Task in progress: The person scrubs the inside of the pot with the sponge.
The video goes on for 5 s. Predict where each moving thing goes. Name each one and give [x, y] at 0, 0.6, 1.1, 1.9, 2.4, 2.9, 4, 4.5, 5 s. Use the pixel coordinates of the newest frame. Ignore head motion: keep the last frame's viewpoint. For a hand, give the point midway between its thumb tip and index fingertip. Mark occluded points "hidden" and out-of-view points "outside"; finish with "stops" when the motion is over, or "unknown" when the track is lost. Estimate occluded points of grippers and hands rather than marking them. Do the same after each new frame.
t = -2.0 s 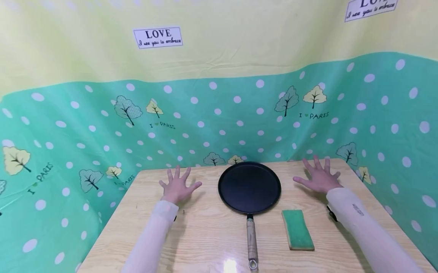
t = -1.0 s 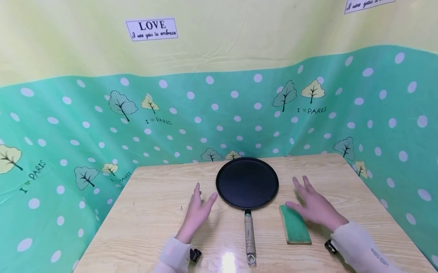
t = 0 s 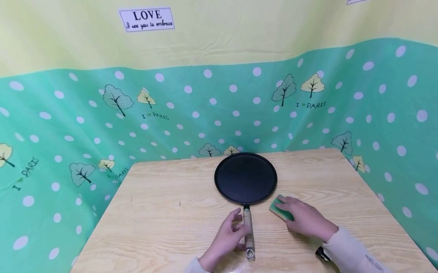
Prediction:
green and yellow sponge: [283, 210] [274, 191] [270, 192] [261, 197] [251, 199] [238, 197] [222, 189] [218, 182] [217, 176]
left hand: [242, 219] [246, 228] stops
right hand: [280, 214] [271, 196] [267, 196] [257, 201] [246, 202] [232, 200] [215, 189] [212, 183] [212, 177]

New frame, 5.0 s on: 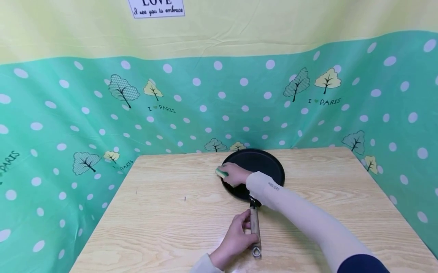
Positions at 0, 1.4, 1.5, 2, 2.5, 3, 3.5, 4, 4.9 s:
green and yellow sponge: [223, 172] [236, 159] [236, 160] [241, 156] [248, 154] [259, 154] [267, 155] [275, 157] [287, 164]
right hand: [218, 173] [232, 162] [232, 162] [238, 159] [245, 157] [255, 157] [262, 159] [268, 163] [277, 174]

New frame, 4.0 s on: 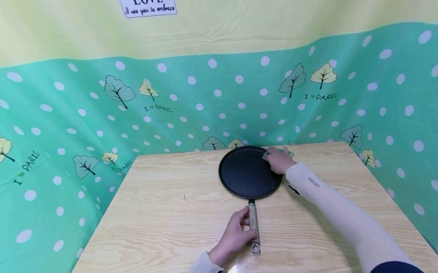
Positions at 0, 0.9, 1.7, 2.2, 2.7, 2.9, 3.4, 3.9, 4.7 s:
green and yellow sponge: [272, 154] [285, 160] [287, 168] [283, 177] [273, 186] [270, 189] [261, 193] [251, 195] [236, 194]
right hand: [266, 160] [275, 171] [278, 181] [274, 190] [269, 192] [266, 193] [257, 195] [247, 197] [232, 195]

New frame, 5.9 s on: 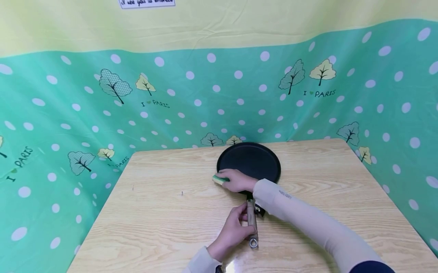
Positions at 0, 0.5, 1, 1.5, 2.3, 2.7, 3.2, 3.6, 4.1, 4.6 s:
green and yellow sponge: [221, 179] [220, 175] [217, 169] [218, 163] [223, 156] [230, 152] [233, 151] [241, 148] [249, 148] [258, 150]
right hand: [216, 180] [214, 176] [212, 170] [213, 163] [219, 157] [225, 154] [231, 154] [238, 153] [245, 152] [254, 155]

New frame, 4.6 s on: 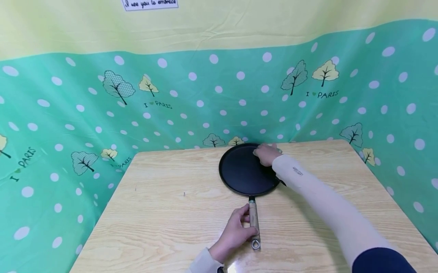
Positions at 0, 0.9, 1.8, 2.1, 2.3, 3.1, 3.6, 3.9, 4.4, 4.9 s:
green and yellow sponge: [260, 151] [280, 159] [286, 170] [286, 174] [285, 177] [266, 189] [257, 188] [252, 189] [241, 188] [236, 185]
right hand: [256, 156] [268, 166] [276, 181] [275, 185] [273, 187] [260, 194] [252, 195] [247, 195] [236, 193] [230, 190]

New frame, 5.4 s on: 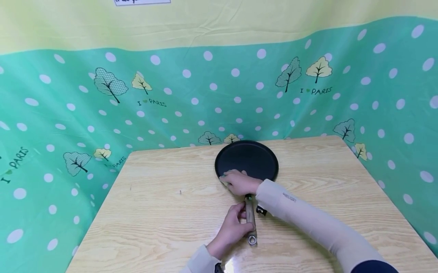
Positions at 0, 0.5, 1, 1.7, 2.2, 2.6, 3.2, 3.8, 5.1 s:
green and yellow sponge: [226, 179] [221, 174] [219, 169] [218, 162] [218, 157] [223, 152] [230, 146] [250, 141] [273, 146]
right hand: [220, 183] [216, 178] [213, 172] [212, 164] [213, 158] [217, 152] [226, 151] [241, 149] [265, 159]

